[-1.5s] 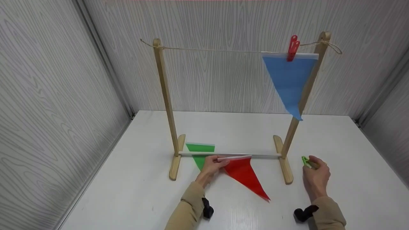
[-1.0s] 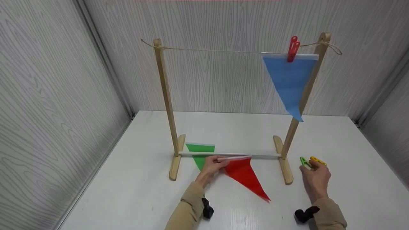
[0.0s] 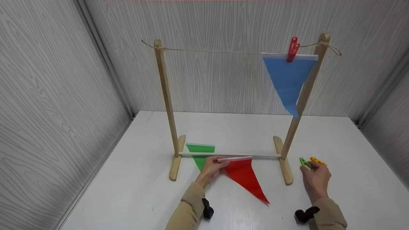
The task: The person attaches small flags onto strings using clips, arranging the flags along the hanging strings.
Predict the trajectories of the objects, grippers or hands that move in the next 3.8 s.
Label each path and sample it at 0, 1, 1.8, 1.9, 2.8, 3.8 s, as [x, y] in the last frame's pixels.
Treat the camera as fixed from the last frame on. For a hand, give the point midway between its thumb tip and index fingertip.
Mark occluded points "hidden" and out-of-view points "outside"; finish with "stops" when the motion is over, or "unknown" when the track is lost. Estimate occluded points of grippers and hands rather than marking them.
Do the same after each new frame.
red triangular flag: [244, 175] [244, 175] [244, 174] [243, 173] [232, 150] [234, 118]
green clothespin: [305, 164] [305, 164] [304, 161] [305, 159] [310, 130] [290, 75]
left hand: [226, 158] [226, 158] [226, 157] [226, 156] [221, 130] [221, 96]
right hand: [302, 162] [302, 162] [303, 160] [303, 158] [312, 127] [294, 69]

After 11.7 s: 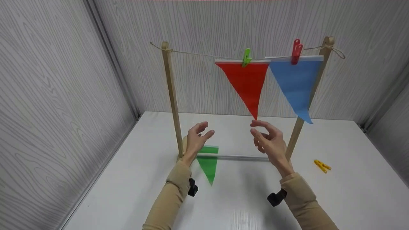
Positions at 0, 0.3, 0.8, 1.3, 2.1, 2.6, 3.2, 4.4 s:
green triangular flag: [208, 161] [208, 161] [208, 161] [208, 161] [208, 161] [209, 161] [210, 164] [214, 173]
left hand: [208, 124] [208, 133] [207, 142] [209, 151] [209, 158] [209, 160] [206, 159] [203, 159]
right hand: [249, 124] [248, 136] [250, 144] [247, 153] [245, 158] stops

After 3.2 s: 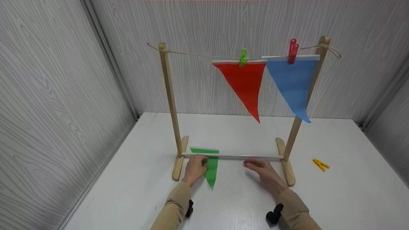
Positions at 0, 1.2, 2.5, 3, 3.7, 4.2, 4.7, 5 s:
green triangular flag: [209, 164] [213, 172] [219, 174] [219, 172] [220, 172] [217, 176] [220, 171] [223, 167]

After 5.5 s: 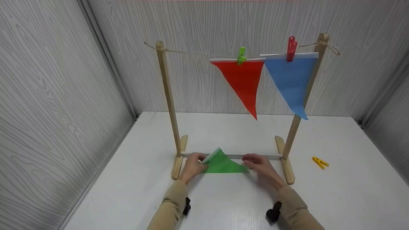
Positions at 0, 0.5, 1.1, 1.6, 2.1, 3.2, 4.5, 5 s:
left hand: [205, 160] [208, 157] [213, 156] [214, 156] [211, 153] [210, 148] stops
right hand: [241, 156] [238, 152] [229, 149] [229, 150] [231, 148] [242, 149] [319, 154] [322, 162]

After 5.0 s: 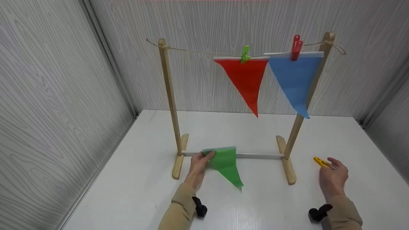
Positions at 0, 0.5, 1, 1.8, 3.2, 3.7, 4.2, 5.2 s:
green triangular flag: [226, 163] [226, 162] [226, 163] [226, 162] [218, 156] [214, 150] [208, 144] [201, 121]
yellow clothespin: [321, 163] [322, 163] [322, 163] [319, 158] [307, 152] [299, 147] [290, 141] [260, 115]
left hand: [211, 149] [211, 148] [210, 148] [210, 147] [203, 138] [199, 132] [196, 125] [187, 103]
right hand: [324, 162] [322, 161] [322, 162] [319, 155] [310, 144] [303, 138] [293, 132] [263, 106]

